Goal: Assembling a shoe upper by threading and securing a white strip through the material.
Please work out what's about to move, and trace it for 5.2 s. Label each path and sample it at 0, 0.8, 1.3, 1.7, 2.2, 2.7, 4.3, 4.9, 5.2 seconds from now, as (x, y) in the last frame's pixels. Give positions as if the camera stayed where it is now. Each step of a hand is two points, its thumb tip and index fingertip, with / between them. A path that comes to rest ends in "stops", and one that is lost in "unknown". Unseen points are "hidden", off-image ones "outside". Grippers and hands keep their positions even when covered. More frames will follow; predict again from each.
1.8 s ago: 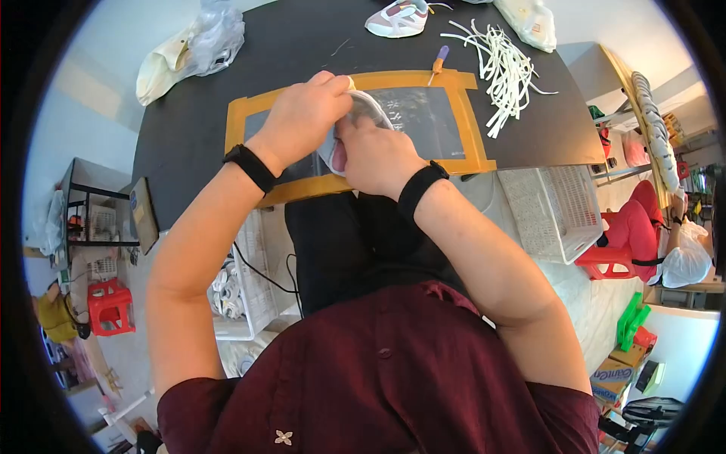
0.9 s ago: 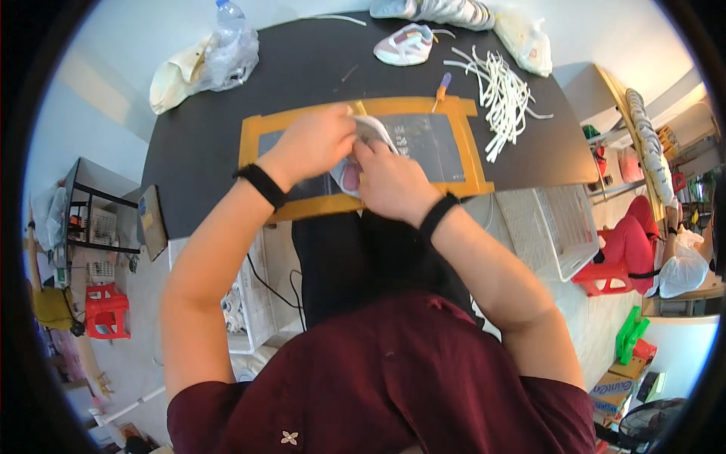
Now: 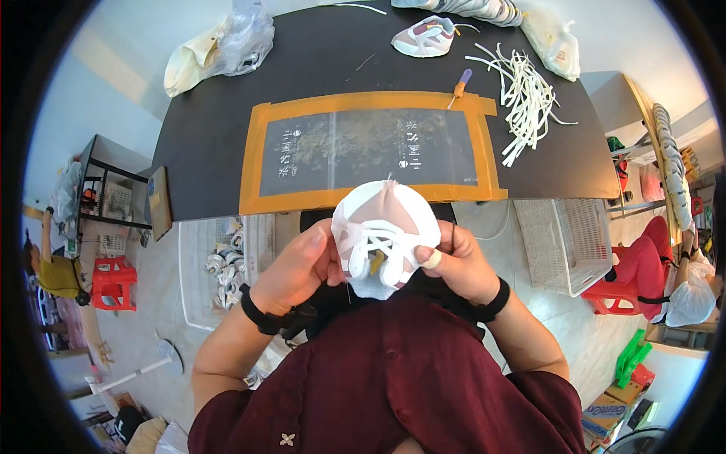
white and pink shoe upper: (385, 236) (390, 250) (268, 265) hidden hidden hidden hidden hidden hidden
white and pink shoe upper: (424, 37) (424, 37) (424, 37) (424, 37) (426, 38) (425, 42) (349, 203) (345, 174) (349, 177)
left hand: (322, 230)/(363, 242) (371, 276)/(365, 239) (266, 273)/(257, 257) (208, 276)/(193, 264) (315, 275)/(313, 253) (320, 283)/(321, 267) (339, 208)/(340, 192) (324, 181)/(331, 165) (325, 186)/(332, 168)
right hand: (418, 258)/(406, 244) (403, 275)/(391, 261) (368, 264)/(362, 263) (375, 263)/(368, 256) (454, 54)/(451, 43) (441, 51)/(440, 44) (368, 184)/(355, 139) (535, 156)/(534, 147) (536, 144)/(537, 138)

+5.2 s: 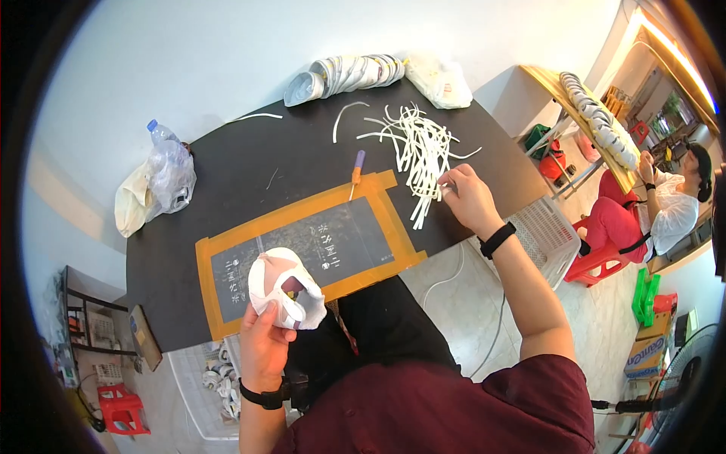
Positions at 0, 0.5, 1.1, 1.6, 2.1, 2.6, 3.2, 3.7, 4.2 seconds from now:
white and pink shoe upper: (286, 289) (292, 285) (276, 295) (274, 295) (251, 258) (256, 260) (257, 262) (256, 264) (262, 263)
white lace strip: hidden (437, 184) (316, 257) (318, 258) (296, 255) (275, 258) (286, 260) (285, 261) (275, 268)
left hand: (268, 303)/(270, 286) (281, 300)/(284, 285) (281, 310)/(278, 299) (284, 310)/(279, 301) (254, 268)/(251, 265) (264, 273)/(260, 267) (267, 278)/(263, 271) (265, 277)/(260, 270) (265, 280)/(266, 274)
right hand: (443, 190)/(442, 184) (438, 178)/(438, 174) (302, 303)/(299, 299) (295, 299)/(298, 295) (320, 241)/(313, 242) (305, 273)/(295, 262) (289, 283)/(276, 271) (290, 281)/(277, 272) (286, 273)/(280, 275)

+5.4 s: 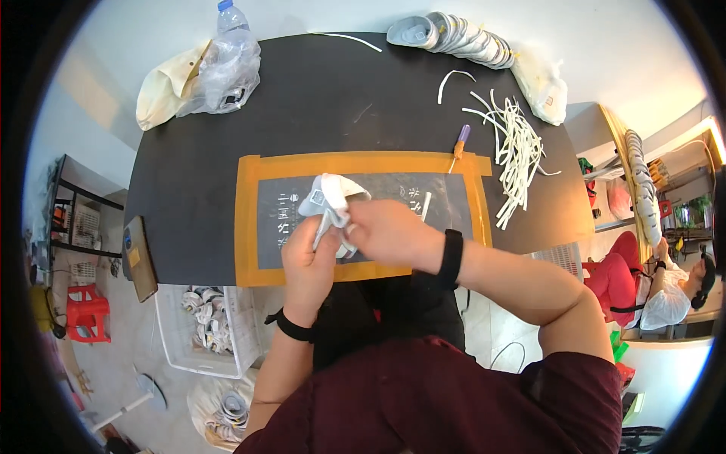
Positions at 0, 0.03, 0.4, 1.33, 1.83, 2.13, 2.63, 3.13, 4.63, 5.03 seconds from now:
white and pink shoe upper: (334, 207) (332, 206) (336, 205) (321, 204) (314, 202) (314, 202) (317, 208) (325, 213) (351, 253) (348, 255)
white lace strip: (425, 207) (427, 207) (430, 205) (416, 207) (373, 211) (403, 204) (405, 198) (402, 195) (351, 265) (349, 271)
green-handled lacing awl: hidden hidden hidden hidden hidden hidden hidden hidden (385, 253) (369, 273)
left hand: (332, 232)/(335, 221) (331, 232)/(335, 221) (334, 231)/(334, 216) (321, 217)/(316, 206) (307, 215)/(306, 206) (307, 215)/(306, 205) (311, 222)/(309, 208) (321, 230)/(323, 217) (343, 284)/(357, 276) (349, 291)/(362, 285)
right hand: (349, 229)/(353, 221) (350, 231)/(354, 222) (359, 228)/(355, 230) (349, 232)/(337, 217) (341, 236)/(331, 215) (339, 231)/(327, 215) (339, 232)/(330, 220) (338, 232)/(335, 228) (382, 262)/(368, 252) (379, 272)/(373, 265)

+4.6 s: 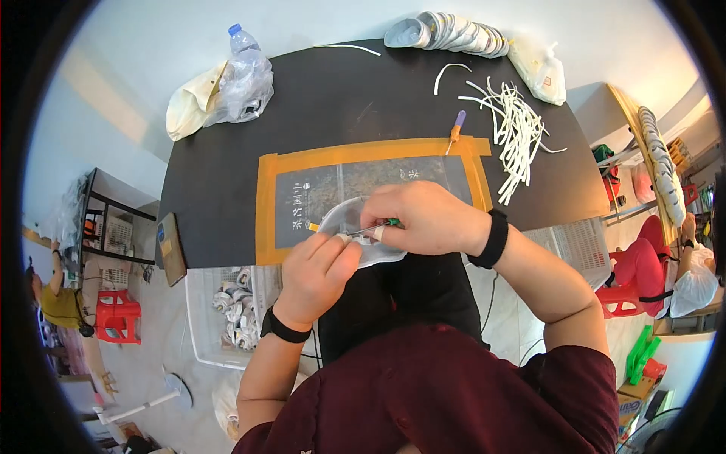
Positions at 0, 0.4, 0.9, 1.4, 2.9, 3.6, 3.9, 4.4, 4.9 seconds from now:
white and pink shoe upper: (354, 227) (351, 228) (361, 231) (338, 226) (326, 240) (327, 249) (303, 220) (299, 228) (305, 224)
white lace strip: (354, 237) (353, 244) (340, 211) (359, 249) (343, 252) (352, 253) (336, 227) (333, 243) (357, 259)
green-handled lacing awl: (383, 225) (371, 245) (394, 188) (388, 240) (423, 225) (394, 222) (377, 220) (348, 218) (360, 260)
left hand: (349, 257)/(358, 246) (354, 263)/(363, 254) (348, 269)/(357, 255) (331, 248)/(335, 236) (306, 255)/(307, 224) (237, 270)/(288, 228) (320, 276)/(307, 221) (290, 270)/(295, 217) (295, 253)/(299, 209)
right hand: (380, 233)/(368, 224) (380, 244)/(375, 238) (378, 195)/(372, 189) (370, 242)/(355, 237) (398, 236)/(395, 233) (367, 212)/(363, 221) (354, 186)/(338, 190) (353, 229)/(330, 204) (362, 252)/(341, 240)

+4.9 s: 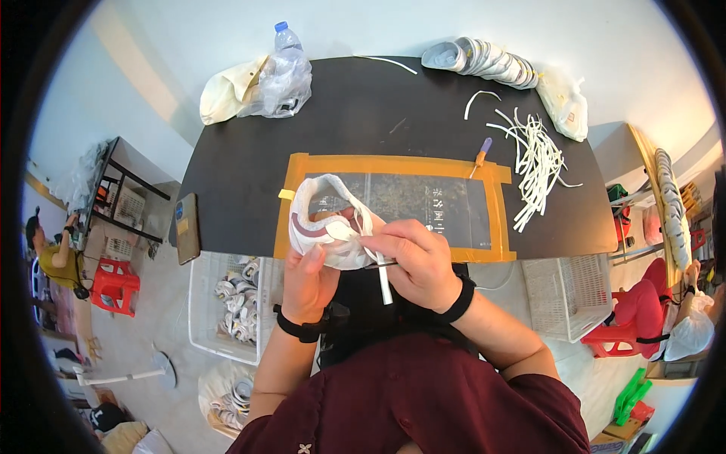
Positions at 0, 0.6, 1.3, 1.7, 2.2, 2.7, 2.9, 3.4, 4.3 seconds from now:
white and pink shoe upper: (331, 222) (336, 233) (347, 232) (351, 233) (350, 234) (352, 234) (353, 235) (353, 234) (346, 215)
white lace strip: (378, 263) (383, 253) (373, 239) (369, 240) (371, 234) (378, 229) (379, 229) (378, 230) (384, 220)
green-handled lacing awl: (380, 264) (391, 262) (404, 259) (398, 253) (393, 247) (392, 246) (393, 246) (392, 247) (375, 236)
left hand: (319, 248)/(327, 208) (325, 258)/(330, 216) (342, 243)/(343, 217) (354, 248)/(348, 222) (358, 251)/(351, 224) (362, 257)/(354, 229) (364, 256)/(355, 230) (365, 258)/(356, 231) (360, 237)/(354, 219)
right hand: (382, 257)/(366, 242) (387, 262)/(382, 247) (379, 257)/(372, 242) (382, 256)/(379, 245) (382, 250)/(378, 242) (381, 250)/(377, 243) (380, 252)/(377, 245) (379, 250)/(379, 243) (386, 243)/(379, 236)

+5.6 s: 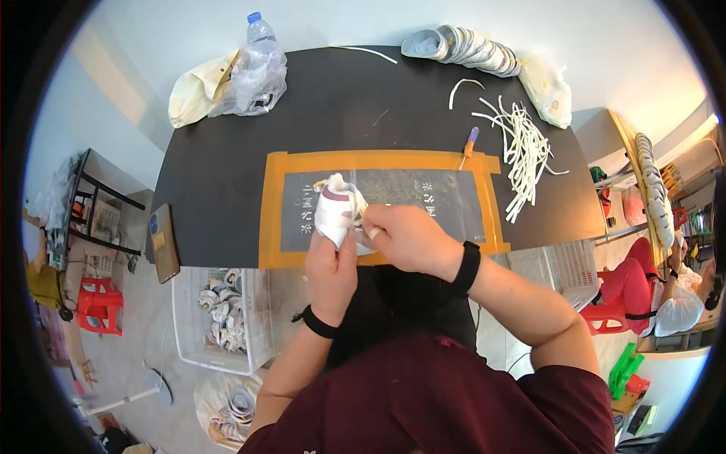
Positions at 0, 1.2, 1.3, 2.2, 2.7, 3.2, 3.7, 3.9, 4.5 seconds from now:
white and pink shoe upper: (338, 210) (343, 206) (340, 206) (355, 236) (351, 254) (352, 252) (343, 250) stops
white lace strip: (360, 208) (369, 211) (369, 211) (376, 248) (367, 273) (380, 224) (355, 264) stops
green-handled lacing awl: (360, 228) hidden hidden (414, 191) (378, 245) (409, 191) (371, 244) (368, 241) (350, 246)
left hand: (349, 233)/(345, 215) (352, 238)/(350, 230) (346, 237)/(345, 230) (345, 251)/(345, 222) (342, 259)/(341, 245) (340, 259)/(339, 236) (334, 257)/(327, 232) (335, 258)/(330, 234) (340, 268)/(343, 247)
right hand: (374, 229)/(374, 225) (365, 231)/(365, 226) (364, 236)/(361, 232) (386, 195)/(386, 190) (366, 263)/(360, 258) (402, 208)/(402, 202) (360, 258)/(351, 248) (361, 256)/(354, 246) (361, 251)/(354, 235)

